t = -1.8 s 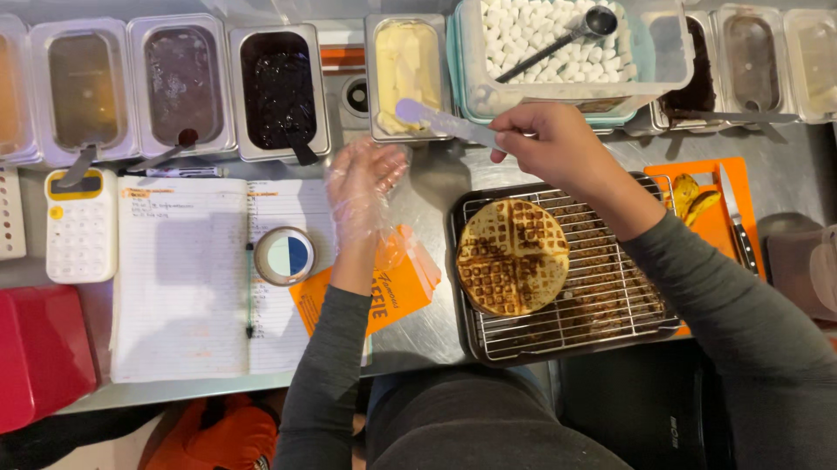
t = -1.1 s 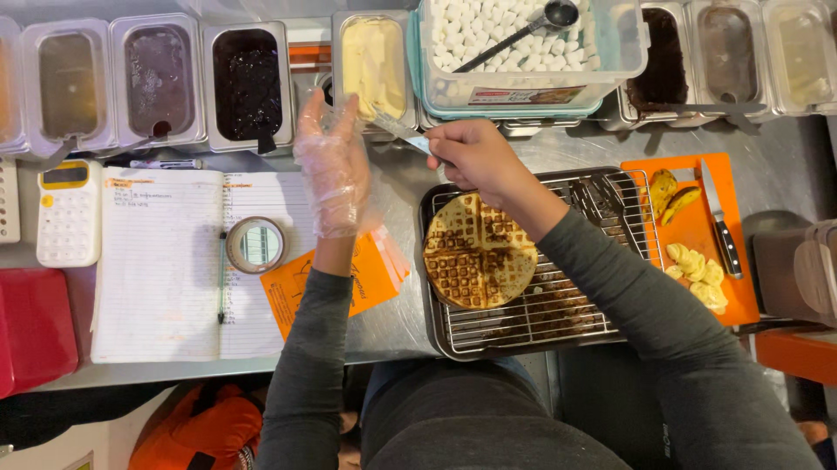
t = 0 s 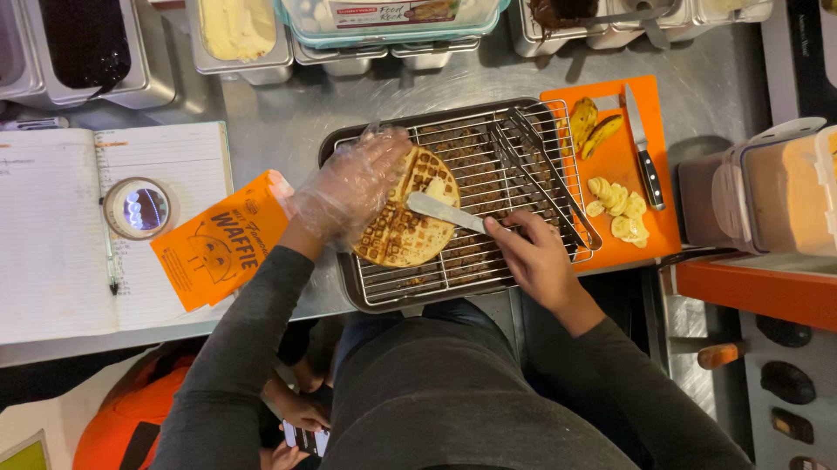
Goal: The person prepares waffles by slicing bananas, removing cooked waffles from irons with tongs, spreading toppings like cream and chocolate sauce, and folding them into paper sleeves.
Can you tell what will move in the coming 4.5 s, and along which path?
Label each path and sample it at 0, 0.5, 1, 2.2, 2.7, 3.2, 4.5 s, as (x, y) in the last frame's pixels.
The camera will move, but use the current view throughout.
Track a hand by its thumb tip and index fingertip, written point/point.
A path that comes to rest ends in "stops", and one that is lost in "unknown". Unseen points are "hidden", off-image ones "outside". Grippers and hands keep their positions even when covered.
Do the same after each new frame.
metal butter spatula: (459, 218) (457, 218) (464, 187) (499, 235) (470, 202) (427, 275) (444, 256)
left hand: (383, 191)/(404, 159) (388, 183)/(405, 154) (385, 185)/(408, 156) (391, 173)/(405, 142) (393, 168)/(403, 138) (392, 167)/(402, 139) (390, 176)/(396, 134)
right hand: (502, 243)/(489, 220) (496, 244)/(485, 226) (508, 214)/(489, 189) (549, 270)/(526, 241) (503, 245)/(489, 216) (479, 316)/(448, 279) (504, 293)/(467, 257)

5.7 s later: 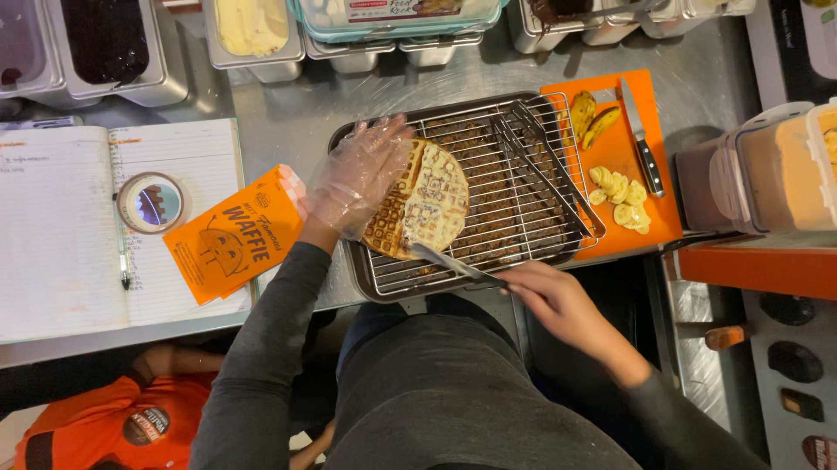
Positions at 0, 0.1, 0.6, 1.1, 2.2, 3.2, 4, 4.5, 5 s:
metal butter spatula: (462, 268) (455, 261) (530, 249) (238, 34) (454, 249) (517, 249) (356, 130) (229, 36) (229, 36)
round waffle: (411, 198) (411, 198) (411, 198) (411, 198) (411, 198) (411, 198) (411, 198) (411, 198) (434, 183)
black slotted tongs: (547, 170) (547, 170) (547, 170) (547, 170) (547, 170) (547, 170) (547, 170) (512, 162) (536, 139)
left hand: (402, 163)/(407, 131) (403, 161)/(408, 131) (401, 167)/(400, 123) (218, 121)/(230, 105) (368, 180)/(351, 141) (381, 194)/(366, 152) (256, 208)/(255, 183) (362, 215)/(324, 168) (400, 177)/(387, 140)
right hand: (514, 289)/(500, 275) (495, 273)/(487, 267) (573, 269)/(561, 260) (280, 49)/(265, 40) (502, 279)/(481, 256) (558, 280)/(545, 257) (205, 28)/(210, 27) (519, 199)/(538, 167) (564, 170)/(570, 138)

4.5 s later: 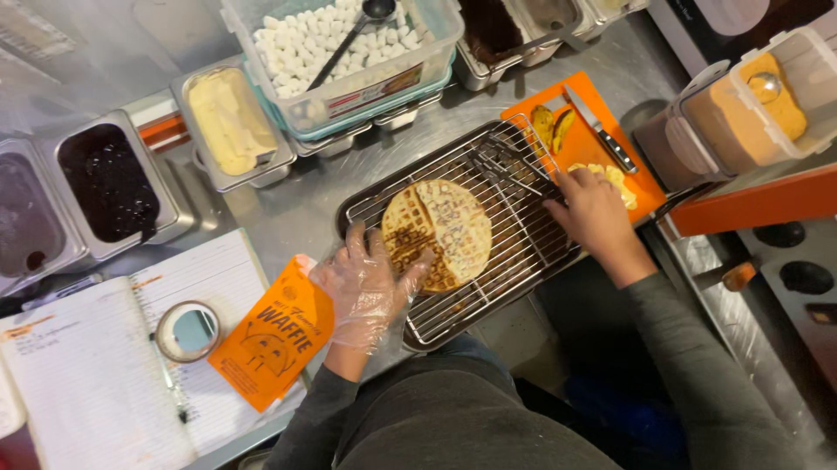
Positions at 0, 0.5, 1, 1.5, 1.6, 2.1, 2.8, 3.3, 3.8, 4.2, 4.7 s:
round waffle: (437, 235) (468, 215) (441, 227) (450, 215) (453, 210) (448, 221) (264, 333) (225, 329) (202, 319) (186, 288) (166, 282)
black slotted tongs: (521, 174) (549, 149) (527, 192) (522, 202) (527, 204) (501, 238) (516, 192) stops
metal jam spatula: (144, 236) (144, 236) (144, 236) (144, 236) (144, 236) (144, 236) (144, 236) (152, 204) (159, 179) (153, 150) (159, 219)
left hand: (423, 265)/(373, 234) (445, 221)/(420, 192) (458, 193)/(472, 176) (399, 159)/(430, 181) (384, 189)/(416, 201) (407, 210)/(445, 189) (212, 354)/(245, 310) (170, 354)/(199, 318) (136, 344)/(163, 305) (111, 321)/(145, 277) (80, 307)/(119, 262)
right hand: (546, 204)/(554, 172) (588, 169)/(583, 142) (576, 199)/(555, 177) (562, 210)/(548, 198) (566, 219)/(549, 211) (535, 263)/(532, 242) (360, 233)/(335, 183) (158, 173)/(166, 172) (173, 159)/(193, 160) (185, 121)/(193, 133) (200, 193)/(210, 197)

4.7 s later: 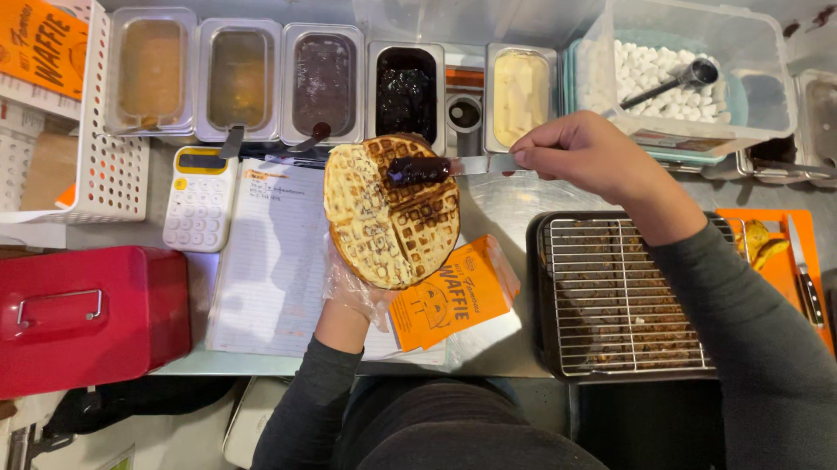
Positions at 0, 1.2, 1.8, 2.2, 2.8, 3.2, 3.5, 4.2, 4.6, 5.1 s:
round waffle: (391, 211) (596, 298) (592, 292) stops
metal jam spatula: (468, 164) (710, 360) (704, 338) (715, 340) (714, 326) (691, 341) (705, 334) (669, 365) (649, 381) (677, 412)
left hand: (339, 200)/(380, 178) (630, 239)/(601, 235) (642, 373)/(654, 358) (634, 373)/(652, 355) (634, 371)/(650, 354) (630, 368)/(652, 353) (620, 374)/(648, 355) (620, 361)/(646, 343) (620, 368)/(639, 348) (622, 360)/(630, 336)
right hand: (520, 161)/(510, 166) (714, 399)/(723, 380) (708, 368)/(718, 350) (723, 368)/(731, 351) (719, 361)/(723, 343) (707, 375)/(704, 353) (719, 364)/(716, 347) (683, 401)/(685, 374) (668, 417)/(663, 388) (706, 459)/(697, 424)

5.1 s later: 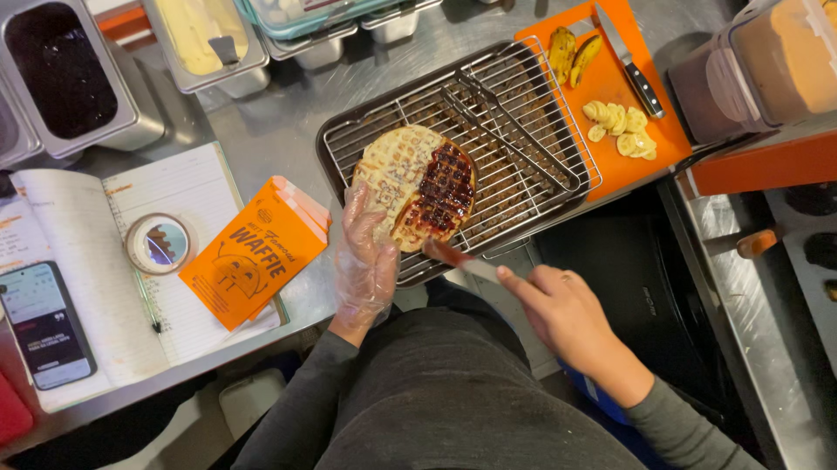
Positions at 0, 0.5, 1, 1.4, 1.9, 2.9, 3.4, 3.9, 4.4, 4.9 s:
round waffle: (415, 188) (415, 188) (415, 188) (415, 188) (387, 194) (413, 208) (361, 219) (361, 219) (361, 219) hidden
black slotted tongs: (510, 132) (510, 132) (510, 132) (510, 132) (510, 132) (510, 132) (510, 132) (510, 132) (483, 131) outside
metal jam spatula: (473, 266) (485, 239) (446, 227) (419, 262) (443, 270) (527, 198) (21, 78) hidden hidden hidden
left hand: (392, 238)/(380, 212) (397, 245)/(385, 215) (397, 254)/(351, 213) (379, 259)/(345, 223) (336, 183)/(327, 165) (421, 214)/(426, 173) (326, 221)/(307, 181) (275, 226)/(269, 196) (378, 225)/(387, 177) outside
right hand: (523, 299)/(496, 270) (528, 282)/(511, 252) (487, 268)/(471, 240) (473, 289)/(456, 267) (485, 284)/(483, 293) (566, 237)/(546, 241) (146, 99)/(128, 83) (143, 145)/(106, 116) (534, 215)/(555, 186) outside

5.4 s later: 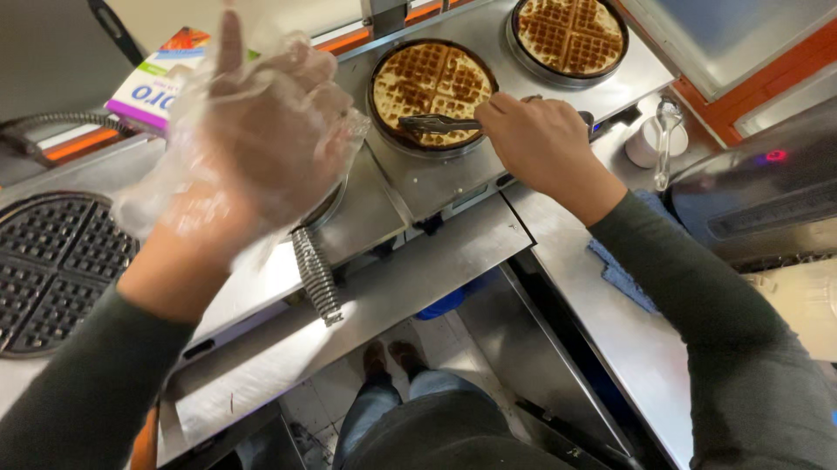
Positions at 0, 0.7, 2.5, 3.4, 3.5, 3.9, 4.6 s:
black slotted tongs: (473, 124) (474, 130) (697, 88) outside outside outside (585, 54)
round waffle: (432, 94) (437, 84) (740, 6) outside outside outside hidden
left hand: (353, 126)/(336, 104) (406, 58)/(407, 55) (361, 7)/outside outside outside outside outside
right hand: (488, 130)/(493, 123) (488, 134)/(495, 108) (671, 63)/(684, 67) outside outside outside (529, 165)/(541, 132)

